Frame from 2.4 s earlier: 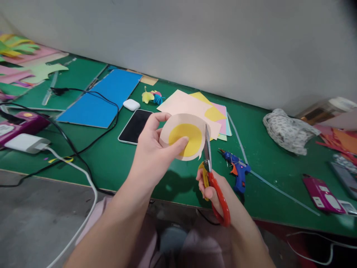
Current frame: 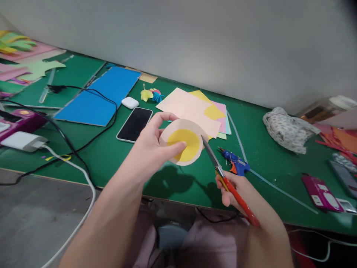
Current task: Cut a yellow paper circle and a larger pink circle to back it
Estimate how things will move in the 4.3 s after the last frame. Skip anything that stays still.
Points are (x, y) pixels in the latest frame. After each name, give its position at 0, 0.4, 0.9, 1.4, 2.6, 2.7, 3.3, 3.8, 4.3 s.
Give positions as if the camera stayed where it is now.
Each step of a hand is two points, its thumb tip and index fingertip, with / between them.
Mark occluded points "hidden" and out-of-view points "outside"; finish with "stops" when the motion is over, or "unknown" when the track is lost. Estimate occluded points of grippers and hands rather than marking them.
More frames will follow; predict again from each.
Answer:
yellow paper circle on pink paper backing: (184, 142) (183, 142) (207, 168) (211, 153) (164, 117) (169, 120) (183, 129) stops
scissors with red and yellow handles: (225, 179) (241, 185) (232, 160) (255, 155) (197, 179) (198, 178) (200, 173) stops
left hand: (187, 145)/(176, 122) (186, 145)/(176, 122) (209, 171)/(210, 148) (212, 154)/(201, 134) (166, 119)/(140, 111) (170, 121)/(144, 113) (184, 130)/(164, 125) (186, 132)/(166, 127) (185, 132)/(167, 127)
right hand: (211, 187)/(220, 190) (233, 197)/(230, 194) (210, 164)/(223, 162) (217, 157)/(230, 159) (182, 199)/(185, 182) (186, 195)/(186, 180) (193, 188)/(184, 173) (192, 187)/(183, 173) (195, 188)/(184, 173)

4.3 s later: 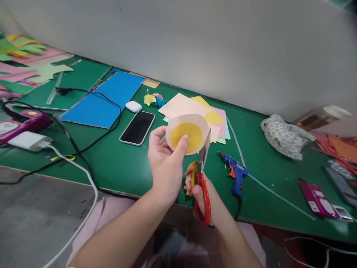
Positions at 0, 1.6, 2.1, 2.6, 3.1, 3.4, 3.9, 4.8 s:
yellow paper circle on pink paper backing: (187, 135) (185, 133) (185, 133) (183, 132) (182, 131) (181, 131) (180, 131) (183, 133)
left hand: (187, 137)/(171, 132) (188, 135)/(168, 128) (187, 135)/(168, 126) (185, 132)/(166, 124) (183, 131)/(165, 121) (182, 131)/(165, 120) (183, 132)/(164, 118) (184, 135)/(168, 119)
right hand: (196, 190)/(184, 176) (196, 183)/(187, 180) (195, 181)/(189, 181) (191, 179)/(189, 182) (191, 179)/(192, 184) (192, 181)/(193, 184) (195, 182)/(197, 186) (201, 185)/(194, 184)

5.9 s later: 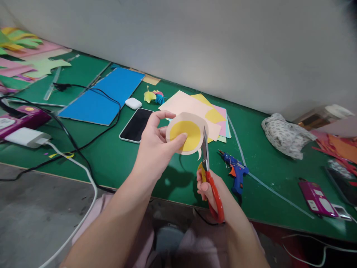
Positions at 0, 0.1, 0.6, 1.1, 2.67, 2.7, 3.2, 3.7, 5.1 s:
yellow paper circle on pink paper backing: (186, 134) (186, 134) (185, 134) (184, 135) (188, 142) (188, 142) (187, 142) (188, 146) (196, 156)
scissors with red and yellow handles: (208, 174) (208, 174) (209, 175) (211, 175) (214, 175) (214, 175) (215, 175) (220, 178) (254, 182)
left hand: (188, 136)/(174, 118) (188, 135)/(174, 118) (187, 136)/(173, 117) (185, 137)/(172, 117) (188, 145)/(181, 121) (188, 145)/(181, 121) (188, 145)/(182, 122) (189, 147)/(184, 124) (194, 157)/(196, 135)
right hand: (198, 182)/(197, 182) (198, 182)/(197, 182) (199, 182)/(200, 185) (200, 184)/(204, 186) (203, 186)/(203, 182) (203, 186)/(203, 182) (201, 185)/(204, 183) (205, 188)/(213, 188) (236, 188)/(240, 183)

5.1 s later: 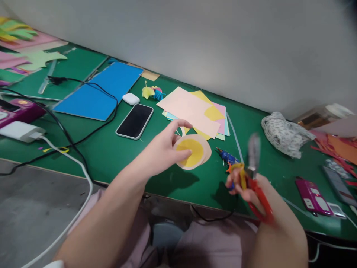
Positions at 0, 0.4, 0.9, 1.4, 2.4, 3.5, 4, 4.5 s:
yellow paper circle on pink paper backing: (192, 152) (200, 161) (188, 135) (168, 117) (179, 125) (176, 124) stops
scissors with red and yellow handles: (250, 179) (231, 148) (232, 152) (200, 165) (199, 163) (201, 164) (202, 164) (204, 166)
left hand: (190, 153)/(193, 131) (198, 162)/(204, 138) (189, 135)/(176, 117) (169, 118)/(145, 103) (182, 127)/(160, 117) (177, 124)/(159, 108) (176, 124)/(156, 104) (175, 127)/(159, 103)
right hand: (231, 185)/(237, 180) (204, 156)/(217, 153) (216, 156)/(212, 156) (185, 173)/(189, 169) (185, 168)/(186, 168) (189, 168)/(191, 173) (189, 170)/(192, 174) (192, 175)/(190, 172)

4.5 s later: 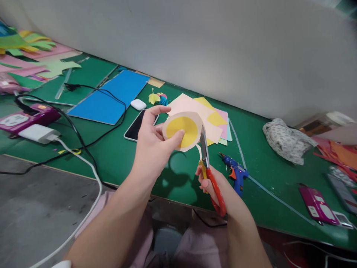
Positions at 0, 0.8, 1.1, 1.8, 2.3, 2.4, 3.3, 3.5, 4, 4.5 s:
yellow paper circle on pink paper backing: (184, 131) (189, 136) (189, 136) (185, 136) (184, 137) (184, 137) (184, 140) (184, 141) (185, 145) (184, 147)
left hand: (185, 133)/(170, 112) (192, 138)/(178, 116) (190, 138)/(178, 116) (185, 136)/(175, 112) (185, 137)/(174, 111) (185, 137)/(174, 112) (187, 141)/(179, 115) (186, 142)/(179, 115) (187, 147)/(183, 119) (187, 148)/(184, 121)
right hand: (198, 178)/(195, 176) (202, 176)/(196, 174) (202, 175)/(197, 175) (201, 177)/(200, 179) (196, 180)/(204, 181) (196, 179)/(203, 181) (199, 177)/(204, 182) (202, 176)/(206, 183) (199, 184)/(202, 180) (201, 182)/(206, 184)

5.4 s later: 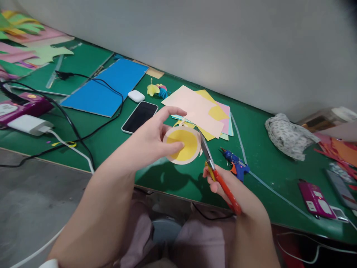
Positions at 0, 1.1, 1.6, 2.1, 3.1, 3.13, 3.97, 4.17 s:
yellow paper circle on pink paper backing: (182, 145) (179, 149) (182, 148) (202, 157) (194, 133) stops
scissors with red and yellow handles: (215, 170) (217, 174) (228, 161) (241, 148) (213, 160) stops
left hand: (183, 145)/(185, 117) (177, 151)/(186, 125) (182, 148)/(188, 125) (204, 158)/(204, 139) (198, 132)/(182, 113) stops
right hand: (201, 182)/(205, 180) (205, 184)/(212, 186) (223, 171)/(212, 170) (210, 156)/(219, 155) (196, 169)/(200, 160) stops

